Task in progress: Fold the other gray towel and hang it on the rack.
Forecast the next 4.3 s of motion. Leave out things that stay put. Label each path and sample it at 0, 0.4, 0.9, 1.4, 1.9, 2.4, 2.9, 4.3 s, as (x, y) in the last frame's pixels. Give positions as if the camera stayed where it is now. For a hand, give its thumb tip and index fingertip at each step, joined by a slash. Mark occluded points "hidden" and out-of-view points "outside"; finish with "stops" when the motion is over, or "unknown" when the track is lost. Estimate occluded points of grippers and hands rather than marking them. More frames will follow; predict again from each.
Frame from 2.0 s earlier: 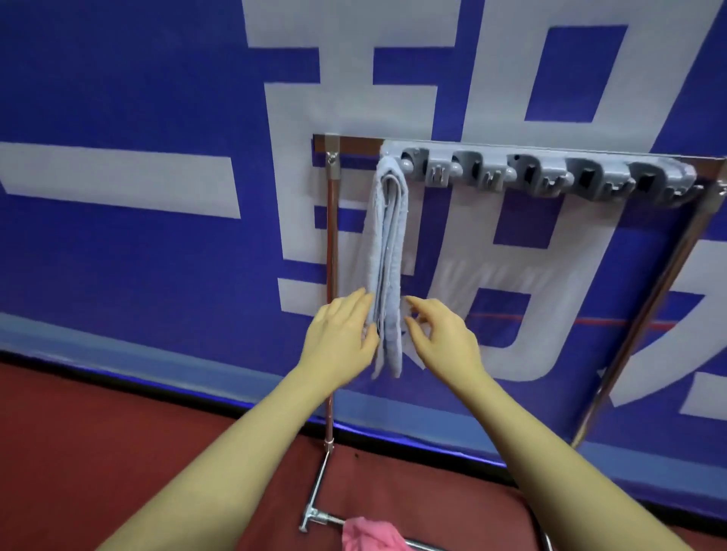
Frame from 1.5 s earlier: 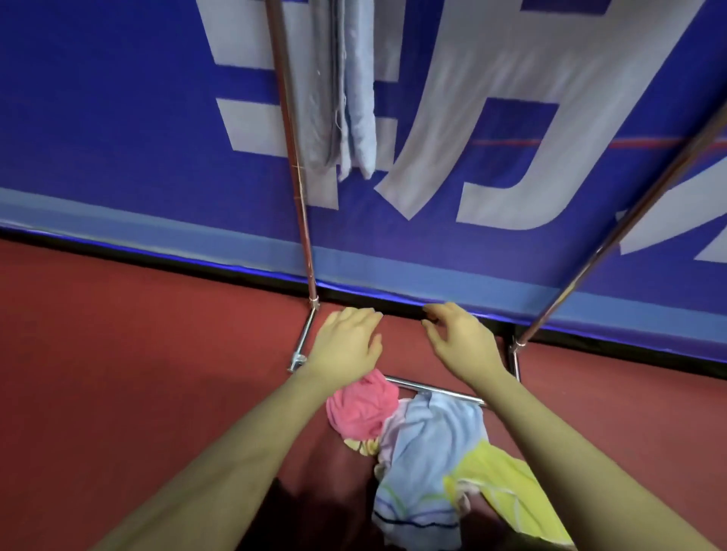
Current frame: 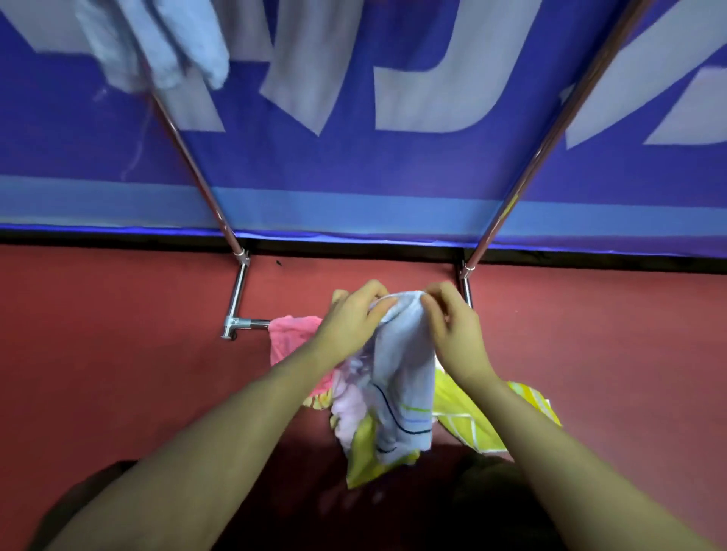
gray towel with colored stripes: (402, 373) (392, 332) (169, 542) hidden hidden hidden hidden hidden
left hand: (392, 295)/(386, 302) (348, 242)/(339, 266) (349, 77)/(347, 117) (179, 75)/(179, 145) unknown
right hand: (424, 297)/(422, 305) (483, 207)/(474, 216) (367, 168)/(376, 188) unknown

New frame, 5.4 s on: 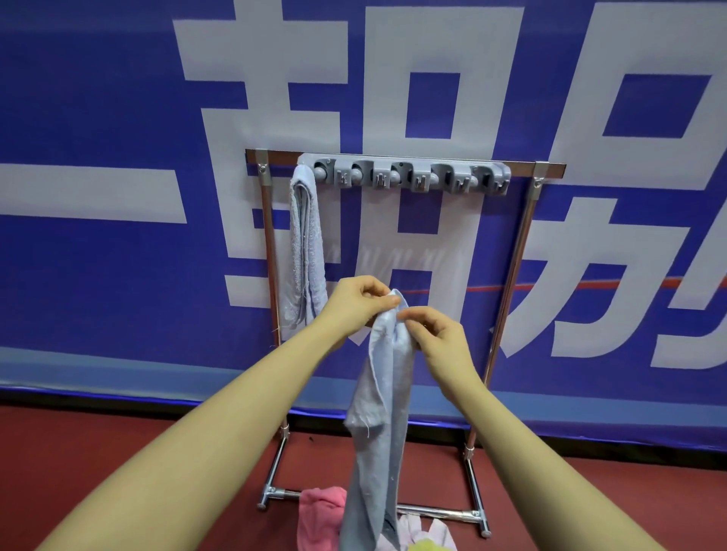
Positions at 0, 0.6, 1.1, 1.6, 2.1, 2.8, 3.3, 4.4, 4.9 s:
gray towel with colored stripes: (379, 426) (399, 431) (429, 420) (404, 425) (393, 425) (392, 423) (401, 417) (395, 410) (410, 415)
left hand: (397, 300)/(393, 300) (407, 315)/(391, 315) (393, 337)/(389, 347) (395, 304)/(401, 301) (402, 301)/(402, 300) (414, 287)/(413, 294) (404, 301)/(402, 319) (365, 291)/(369, 289) (370, 299)/(376, 294)
right hand: (408, 322)/(396, 318) (416, 299)/(413, 304) (449, 292)/(446, 295) (449, 309)/(444, 298) (428, 300)/(429, 292) (425, 298)/(414, 295) (436, 290)/(432, 280) (466, 298)/(461, 280) (465, 290)/(462, 282)

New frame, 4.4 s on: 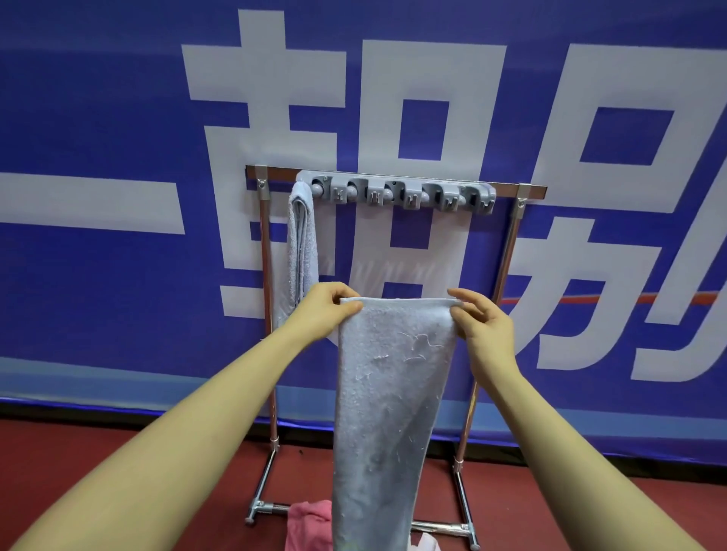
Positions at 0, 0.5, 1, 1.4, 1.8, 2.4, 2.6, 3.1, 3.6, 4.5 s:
gray towel with colored stripes: (386, 415) (400, 420) (397, 417) (390, 422) (387, 420) (387, 410) (388, 405) (383, 401) (397, 399) (361, 394)
left hand: (360, 302)/(363, 300) (364, 309)/(369, 304) (377, 332)/(394, 317) (403, 315)/(404, 310) (408, 305)/(406, 303) (383, 298)/(382, 296) (390, 292)/(385, 286) (391, 276)/(390, 271) (384, 278)/(385, 269) (378, 279)/(382, 280)
right hand: (454, 309)/(449, 292) (453, 302)/(450, 294) (443, 308)/(441, 302) (421, 309)/(419, 302) (413, 305)/(403, 300) (419, 299)/(420, 284) (423, 292)/(420, 281) (428, 281)/(429, 263) (423, 265)/(421, 254) (431, 276)/(425, 278)

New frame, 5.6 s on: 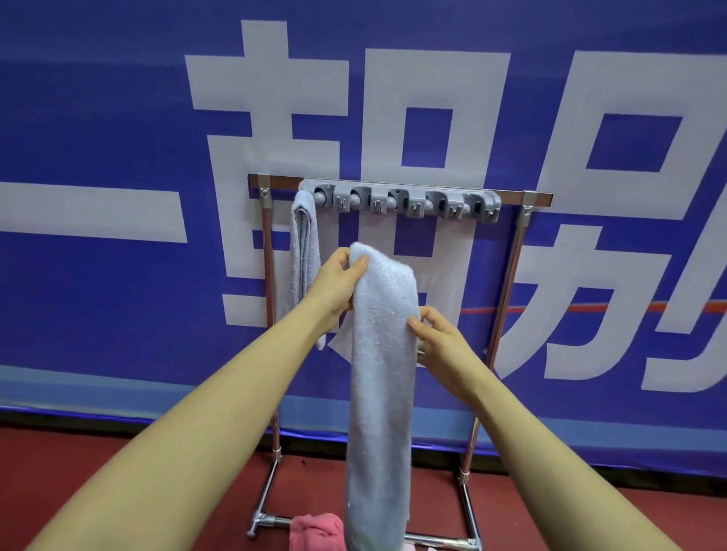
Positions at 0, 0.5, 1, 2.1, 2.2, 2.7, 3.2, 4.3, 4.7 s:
gray towel with colored stripes: (381, 392) (369, 390) (394, 394) (370, 396) (370, 395) (409, 411) (422, 397) (414, 394) (420, 396)
left hand: (366, 255)/(370, 260) (367, 255)/(374, 256) (358, 280)/(364, 294) (388, 290)/(385, 294) (383, 286)/(377, 294) (386, 290)/(390, 313) (416, 301)/(416, 301) (415, 305)/(401, 279) (397, 292)/(396, 280)
right hand: (405, 317)/(401, 322) (398, 318)/(388, 318) (404, 314)/(405, 308) (404, 330)/(412, 329) (402, 327)/(404, 330) (416, 293)/(420, 298) (455, 290)/(456, 284) (439, 322)/(453, 278) (430, 307)/(441, 279)

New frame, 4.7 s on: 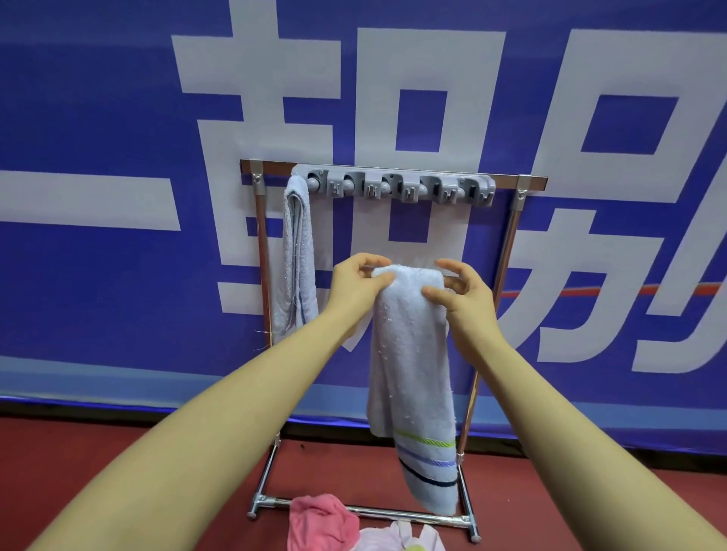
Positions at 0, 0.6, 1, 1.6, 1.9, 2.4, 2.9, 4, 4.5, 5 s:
gray towel with colored stripes: (413, 377) (399, 375) (424, 378) (402, 366) (382, 368) (361, 361) (352, 341) (323, 251) (316, 262) (319, 253)
left hand: (390, 276)/(390, 264) (391, 295)/(382, 267) (409, 276)/(408, 264) (393, 276)/(392, 259) (389, 271)/(377, 254) (379, 274)/(375, 253) (360, 255)/(364, 255) (330, 172)/(326, 178) (324, 180)/(326, 184) (315, 190)/(322, 180)
right hand: (423, 290)/(434, 263) (423, 288)/(428, 270) (441, 293)/(451, 262) (422, 282)/(418, 281) (418, 286)/(414, 295) (391, 276)/(383, 286) (373, 242)/(369, 247) (342, 186)/(337, 190) (336, 192)/(340, 193) (333, 188)/(325, 193)

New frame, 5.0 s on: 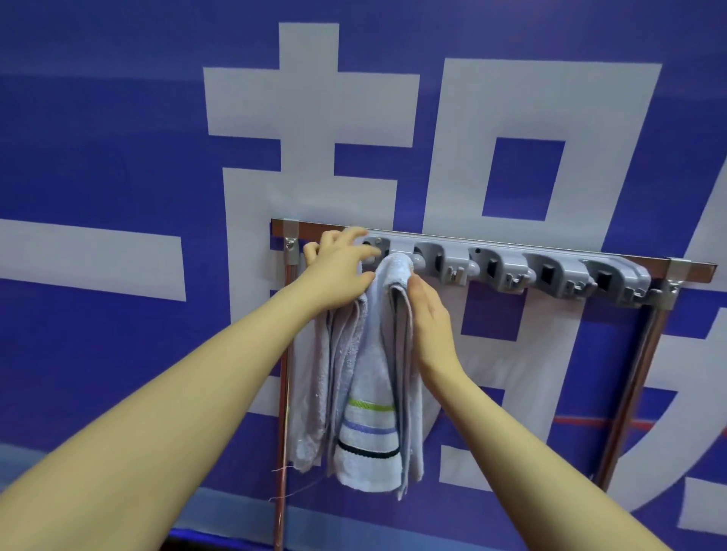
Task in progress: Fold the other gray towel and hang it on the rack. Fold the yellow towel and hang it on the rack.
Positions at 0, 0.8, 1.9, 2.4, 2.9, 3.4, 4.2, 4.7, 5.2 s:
gray towel with colored stripes: (379, 375) (429, 403) (393, 381) (375, 379) (383, 378) (390, 382) hidden hidden hidden
left hand: (374, 269)/(383, 254) (336, 271)/(334, 266) (382, 272)/(399, 247) (345, 297)/(323, 262) (343, 342)/(325, 300) outside outside outside outside
right hand: (406, 272)/(392, 277) (450, 322)/(432, 288) (399, 304)/(402, 264) (378, 339)/(392, 294) (383, 387)/(400, 342) outside outside outside outside

